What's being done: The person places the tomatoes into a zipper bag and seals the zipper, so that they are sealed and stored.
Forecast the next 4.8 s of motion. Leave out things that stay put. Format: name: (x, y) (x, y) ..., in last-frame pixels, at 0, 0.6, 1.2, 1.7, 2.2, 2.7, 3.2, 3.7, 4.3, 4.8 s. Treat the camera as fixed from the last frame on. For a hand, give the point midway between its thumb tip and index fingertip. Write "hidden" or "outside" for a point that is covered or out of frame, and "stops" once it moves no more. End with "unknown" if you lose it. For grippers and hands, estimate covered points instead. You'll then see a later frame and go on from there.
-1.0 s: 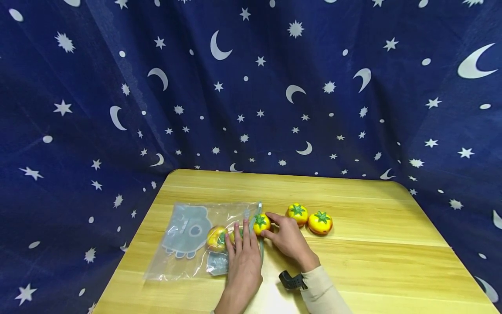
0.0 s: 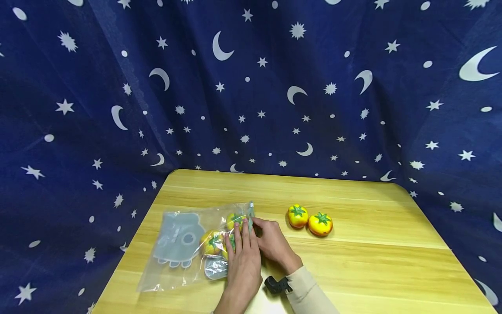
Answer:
right hand: (251, 229) (258, 230) (283, 229) (316, 225) (339, 227) (349, 230) (341, 227) (333, 225) (336, 227) (339, 229)

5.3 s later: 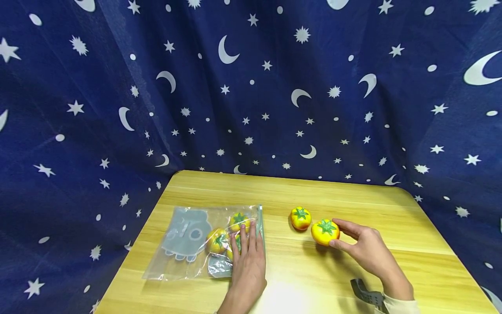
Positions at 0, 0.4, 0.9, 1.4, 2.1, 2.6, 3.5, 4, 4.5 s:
yellow-red tomato: (325, 232) (317, 233) (295, 239) (280, 241) (271, 243) (266, 244) (264, 244) (262, 241) (240, 244)
right hand: (338, 234) (328, 235) (306, 239) (290, 242) (279, 245) (271, 247) (273, 246) (267, 244) (258, 246)

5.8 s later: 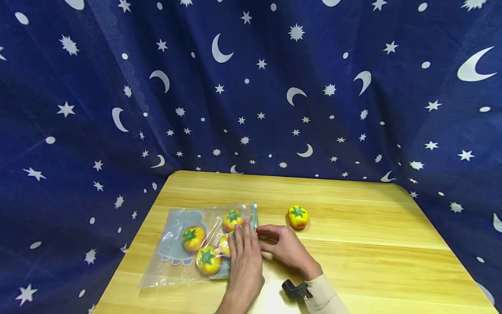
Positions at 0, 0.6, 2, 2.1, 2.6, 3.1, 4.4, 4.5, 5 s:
yellow-red tomato: (297, 217) (297, 217) (297, 217) (297, 217) (297, 217) (297, 218) (298, 223) (297, 225) (283, 228)
right hand: (261, 241) (296, 236) (330, 230) (329, 229) (319, 224) (311, 221) (311, 225) (310, 226) (295, 229)

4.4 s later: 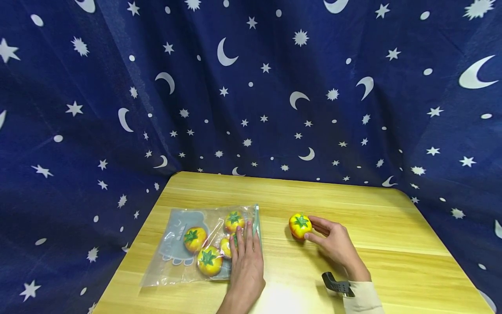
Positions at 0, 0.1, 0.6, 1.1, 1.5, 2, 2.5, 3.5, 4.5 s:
yellow-red tomato: (300, 226) (298, 228) (284, 230) (269, 231) (262, 233) (252, 231) (252, 232) (237, 232) hidden
left hand: (259, 255) (259, 255) (260, 256) (260, 256) (260, 254) (260, 255) (260, 255) (261, 252) (264, 239)
right hand: (312, 228) (311, 229) (296, 232) (280, 233) (267, 235) (259, 234) (265, 234) (249, 235) (281, 238)

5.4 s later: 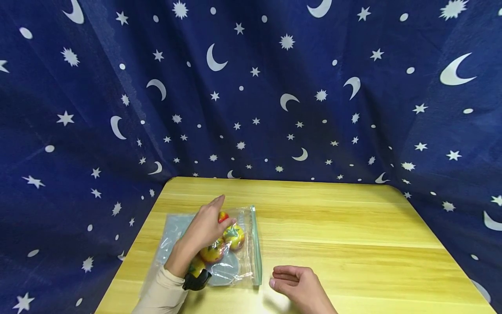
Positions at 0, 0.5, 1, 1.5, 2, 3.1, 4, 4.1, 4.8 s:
clear zipper bag with blue print: (206, 249) (206, 249) (206, 248) (215, 251) (233, 259) (241, 259) stops
yellow-red tomato: (223, 219) (223, 219) (223, 225) (224, 229) (233, 228) (236, 236) stops
yellow-red tomato: (212, 251) (212, 251) (212, 251) (223, 250) (239, 255) (248, 257) stops
yellow-red tomato: (234, 236) (234, 236) (234, 236) (241, 236) (253, 234) (260, 235) stops
yellow-red tomato: hidden hidden hidden hidden (213, 259) (222, 267) stops
yellow-red tomato: (195, 268) (195, 268) (195, 268) (203, 277) (226, 283) (239, 287) stops
left hand: (234, 209) (237, 205) (240, 206) (242, 206) (247, 206) (259, 207) (258, 203) stops
right hand: (278, 281) (261, 296) (247, 287) (262, 285) (287, 273) (296, 266) (301, 232) (299, 226) (277, 199)

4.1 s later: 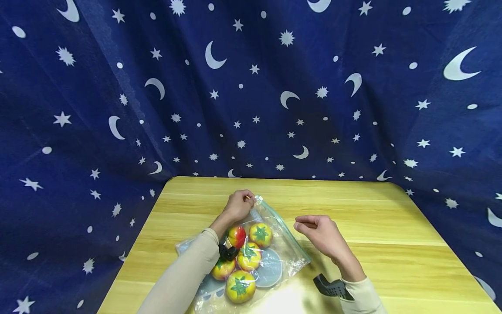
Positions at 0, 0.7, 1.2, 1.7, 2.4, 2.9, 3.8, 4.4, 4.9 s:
yellow-red tomato: (249, 256) (249, 256) (249, 256) (249, 256) (249, 256) (249, 256) (249, 256) (254, 256) (259, 255)
yellow-red tomato: (223, 267) (223, 267) (223, 267) (223, 267) (223, 267) (223, 267) (223, 267) (229, 265) (234, 266)
yellow-red tomato: (241, 287) (241, 287) (241, 287) (241, 287) (241, 287) (241, 287) (241, 287) (246, 286) (254, 286)
right hand: (300, 225) (278, 198) (268, 197) (266, 199) (277, 213) (288, 232) (309, 260) (321, 261) (324, 252)

